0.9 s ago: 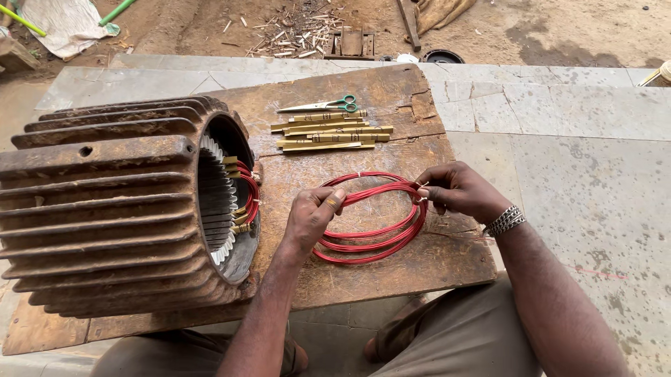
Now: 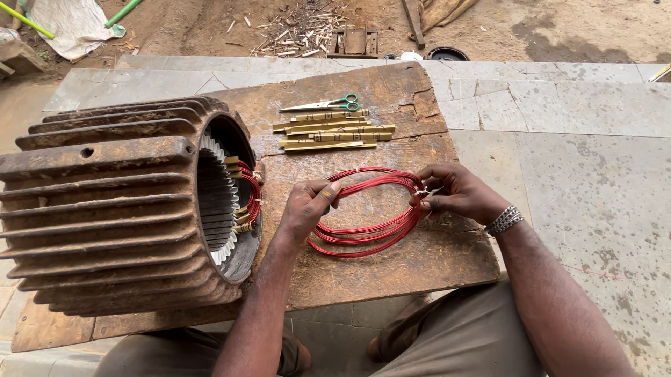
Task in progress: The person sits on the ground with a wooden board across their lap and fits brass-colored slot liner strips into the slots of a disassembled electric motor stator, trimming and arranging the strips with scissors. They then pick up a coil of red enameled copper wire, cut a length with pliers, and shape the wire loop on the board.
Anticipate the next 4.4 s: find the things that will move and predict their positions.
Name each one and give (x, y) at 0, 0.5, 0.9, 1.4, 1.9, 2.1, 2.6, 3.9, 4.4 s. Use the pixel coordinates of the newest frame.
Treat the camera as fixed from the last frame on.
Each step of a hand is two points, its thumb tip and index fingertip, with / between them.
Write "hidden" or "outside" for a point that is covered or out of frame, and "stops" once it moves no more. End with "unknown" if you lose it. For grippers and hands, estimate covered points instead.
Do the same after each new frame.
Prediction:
coil of red copper wire: (367, 212) (365, 208) (373, 208) (380, 212) (377, 207) (374, 204) (369, 197) (362, 191) (348, 193)
left hand: (337, 185)/(334, 209) (338, 179)/(337, 201) (347, 188)/(346, 178) (330, 186)/(336, 167) (335, 180)/(341, 173) (337, 178)/(340, 171) (326, 178)/(331, 169) (321, 173)/(327, 163) (389, 152)/(401, 167)
right hand: (424, 203)/(414, 184) (420, 191)/(422, 179) (419, 150)/(416, 146) (359, 181)/(353, 174) (416, 182)/(412, 175) (421, 181)/(416, 179) (421, 181)/(418, 151) (398, 189)/(409, 161) (382, 193)/(392, 153)

